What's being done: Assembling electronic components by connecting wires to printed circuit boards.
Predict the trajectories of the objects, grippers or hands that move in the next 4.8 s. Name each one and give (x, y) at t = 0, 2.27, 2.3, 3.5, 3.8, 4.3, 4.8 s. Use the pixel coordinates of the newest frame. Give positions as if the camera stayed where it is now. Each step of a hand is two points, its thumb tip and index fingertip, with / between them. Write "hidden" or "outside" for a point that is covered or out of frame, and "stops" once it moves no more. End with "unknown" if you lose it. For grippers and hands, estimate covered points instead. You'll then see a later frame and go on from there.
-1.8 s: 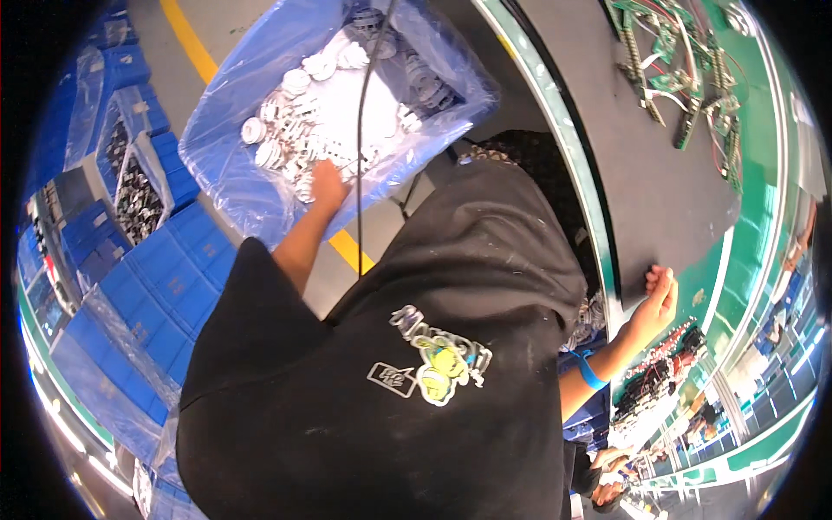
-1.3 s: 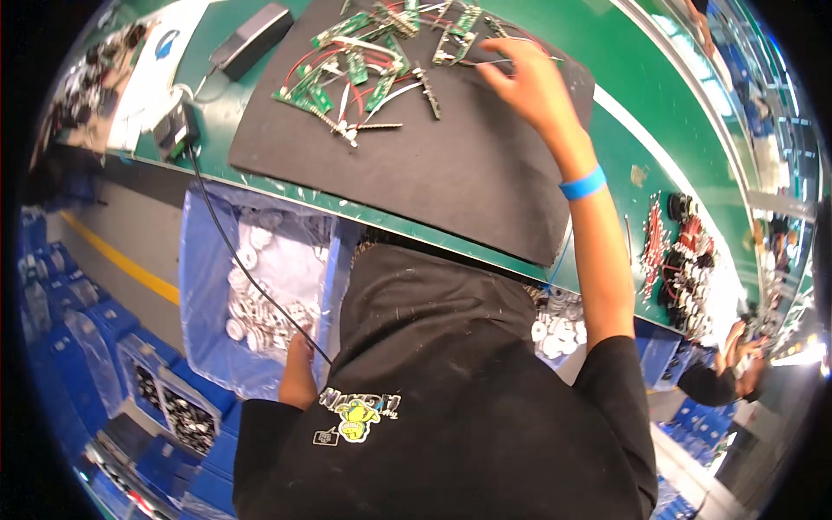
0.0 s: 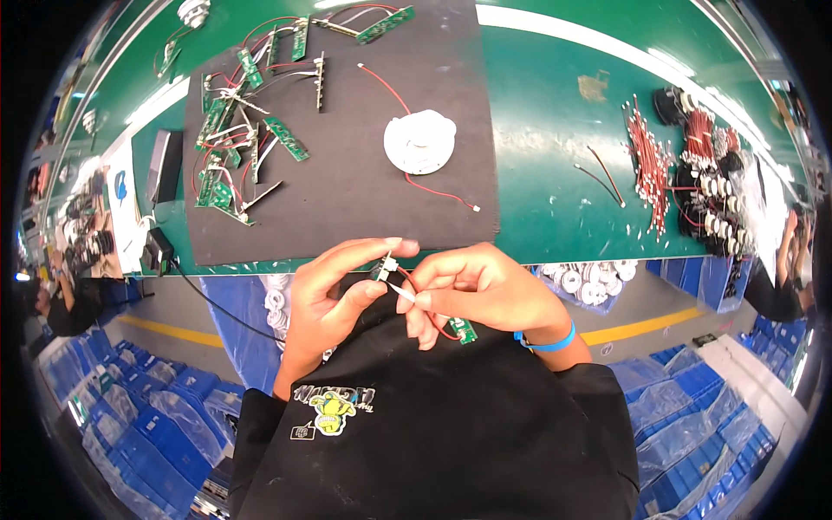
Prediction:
wired pair of green circuit boards: (422, 299) (418, 268) (419, 268) (384, 241) (391, 245) (384, 250) (377, 251)
left hand: (385, 290)/(391, 238) (382, 239)/(400, 229) (383, 240)/(401, 232) (325, 179)/(368, 141) (345, 189)/(372, 149) stops
right hand: (422, 300)/(401, 306) (410, 244)/(395, 221) (411, 245)/(396, 222) (396, 185)/(390, 175) (399, 190)/(398, 176) (396, 194)/(398, 182) (391, 195)/(396, 184)

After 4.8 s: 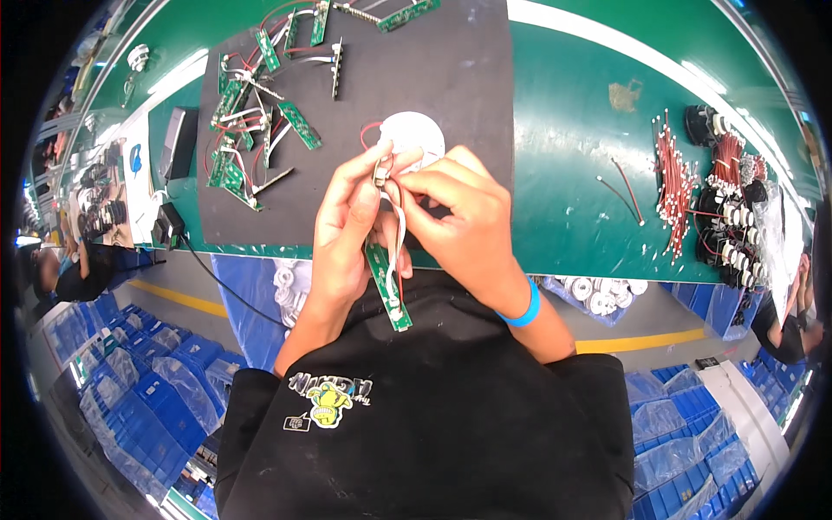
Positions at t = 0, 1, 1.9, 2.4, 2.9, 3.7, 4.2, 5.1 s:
wired pair of green circuit boards: (387, 244) hidden hidden (147, 82) stops
round white plastic motor module: hidden hidden hidden hidden (273, 334) (405, 114) stops
wired pair of green circuit boards: (390, 14) (390, 14) (390, 14) (363, 5) (424, 96) (482, 185) (432, 238) (440, 208)
left hand: (361, 184)/(381, 146) (123, 120)/(120, 110) (376, 308)/(354, 293) (358, 305)/(348, 310) (273, 329)/(263, 335) (392, 185)/(337, 135) (400, 237)/(397, 215) (403, 259)/(417, 229)
right hand: (403, 195)/(408, 185) (455, 193)/(444, 182) (477, 157)/(470, 157) (389, 11)/outside (463, 97)/(462, 66) (504, 199)/(495, 192) (493, 238)/(476, 241) (479, 214)/(485, 200)

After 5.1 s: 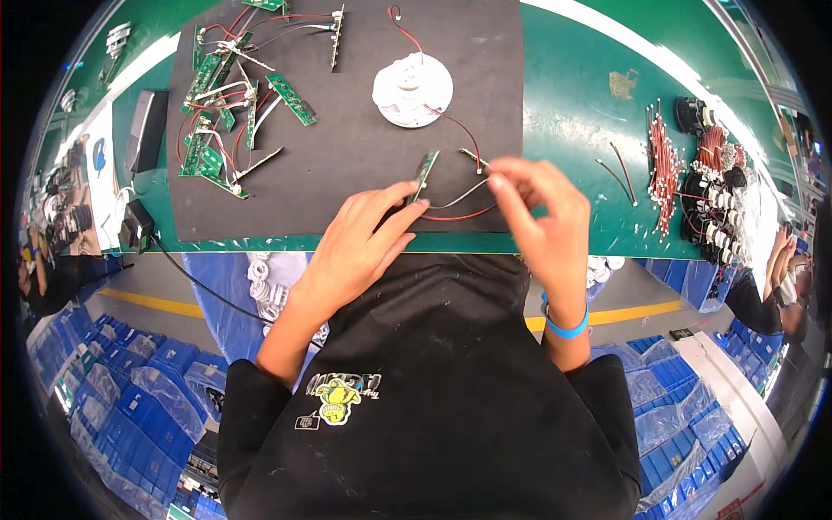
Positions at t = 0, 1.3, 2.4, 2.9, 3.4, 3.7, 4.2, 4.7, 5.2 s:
round white plastic motor module: (412, 91) (412, 91) (412, 91) (412, 91) (412, 91) (412, 91) (426, 73) (414, 87) (414, 87)
wired pair of green circuit boards: (445, 186) (391, 183) (411, 196) (407, 188) (399, 191) (369, 191) (369, 183) (379, 204) (360, 222)
left hand: (404, 242)/(421, 208) (359, 141)/(395, 122) (391, 149)/(410, 118) (387, 144)/(403, 117) (376, 159)/(388, 128) (341, 154)/(364, 128) (326, 150)/(357, 116) (354, 170)/(392, 146) (363, 187)/(392, 172)
right hand: (490, 193)/(496, 178) (439, 167)/(440, 156) (428, 160)/(425, 146) (419, 164)/(424, 148) (479, 38)/(471, 15) outside (441, 128)/(433, 115) (401, 158)/(403, 146) (394, 181)/(385, 162)

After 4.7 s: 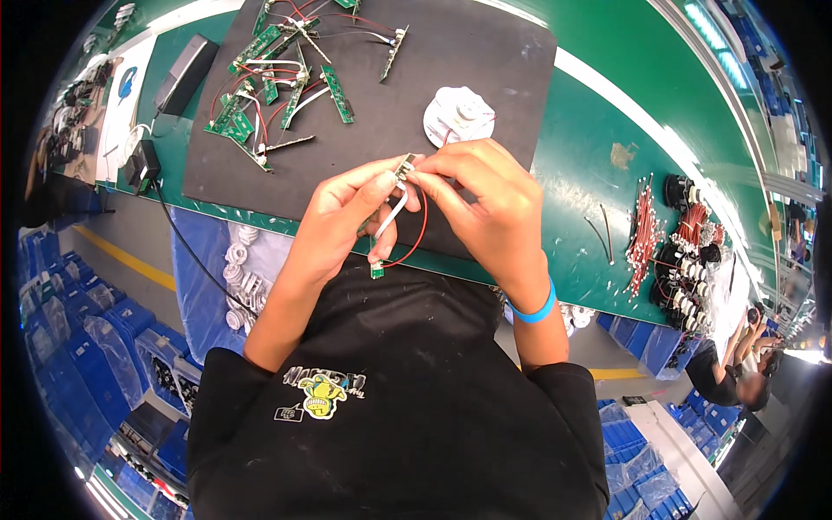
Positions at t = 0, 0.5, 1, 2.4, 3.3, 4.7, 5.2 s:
round white plastic motor module: (459, 118) (459, 118) (319, 21) outside stops
wired pair of green circuit boards: (394, 212) (373, 226) outside outside stops
round white plastic motor module: hidden hidden hidden hidden hidden (201, 260) (431, 170)
wired pair of green circuit boards: (383, 49) (383, 49) (383, 49) (386, 74) (456, 80) (454, 178) (469, 242)
left hand: (384, 175)/(418, 164) (386, 192)/(411, 187) outside (391, 50)/(394, 43) (219, 293)/(219, 297) (209, 260)/(211, 252) (442, 210)/(416, 114)
right hand: (426, 177)/(432, 166) (415, 194)/(413, 175) (472, 179)/(465, 161) (413, 59)/(418, 34) (488, 73)/(481, 75) (504, 176)/(537, 159) (499, 249)/(512, 227)

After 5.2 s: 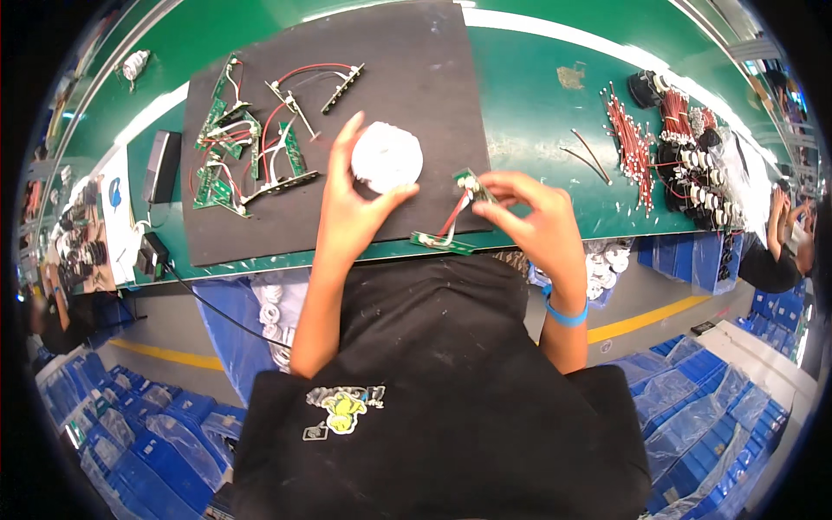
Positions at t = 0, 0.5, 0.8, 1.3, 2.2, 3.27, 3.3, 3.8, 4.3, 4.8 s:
round white plastic motor module: (387, 157) (416, 142) (416, 142) (416, 142) (418, 139) (428, 126) stops
wired pair of green circuit boards: (456, 213) (441, 246) (393, 288) (345, 223) (330, 149) (339, 142) (335, 144) (371, 194) (399, 190) (391, 209)
red and black connector wire: (585, 160) (585, 160) (585, 160) (583, 147) (464, 154) (478, 150) (484, 146) (461, 136) hidden hidden
left hand: (417, 192)/(360, 117) (432, 267)/(432, 196) (376, 296)/(383, 248) (295, 187)/(328, 165) (324, 58)/(345, 59) (309, 68)/(341, 60) (296, 71)/(331, 62) (341, 135)/(391, 127) (393, 140)/(418, 125) (403, 159)/(414, 140)
right hand: (483, 207)/(487, 182) (458, 237)/(445, 212) (470, 218)/(465, 194) (569, 150)/(573, 144) (442, 151)/(441, 153) (485, 149)/(483, 142) (502, 145)/(498, 137) (486, 127)/(478, 109) (431, 155)/(432, 134) (424, 171)/(427, 154)

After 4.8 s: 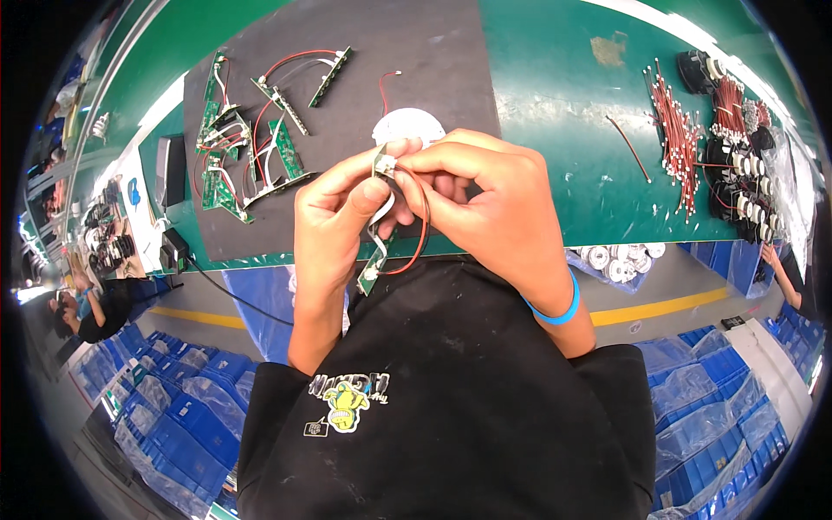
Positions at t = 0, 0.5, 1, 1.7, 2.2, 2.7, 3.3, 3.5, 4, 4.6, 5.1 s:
round white plastic motor module: (408, 129) (408, 129) (398, 148) (387, 139) (387, 139) (387, 139) (387, 139) (387, 139) (387, 139) (396, 140) outside
wired pair of green circuit boards: (383, 218) (388, 224) (351, 209) (361, 214) (372, 224) (375, 232) (368, 239) (369, 239) (376, 265) (411, 116) hidden
left hand: (381, 176)/(400, 144) (382, 207)/(387, 165) (318, 172)/(347, 145) (325, 179)/(351, 142) (352, 188)/(373, 148) (369, 205)/(388, 161) (338, 192)/(374, 170) (339, 191)/(374, 170) (385, 225)/(406, 210) (272, 236)/(271, 206) (372, 315)/(365, 315)
right hand: (409, 185)/(409, 167) (440, 161)/(425, 142) (473, 66)/(465, 60) (445, 100)/(419, 110) (382, 177)/(385, 163) (390, 188)/(385, 175) (369, 199)/(382, 185) (375, 212)/(379, 192) (393, 220)/(386, 195) (430, 45)/(420, 26) unknown

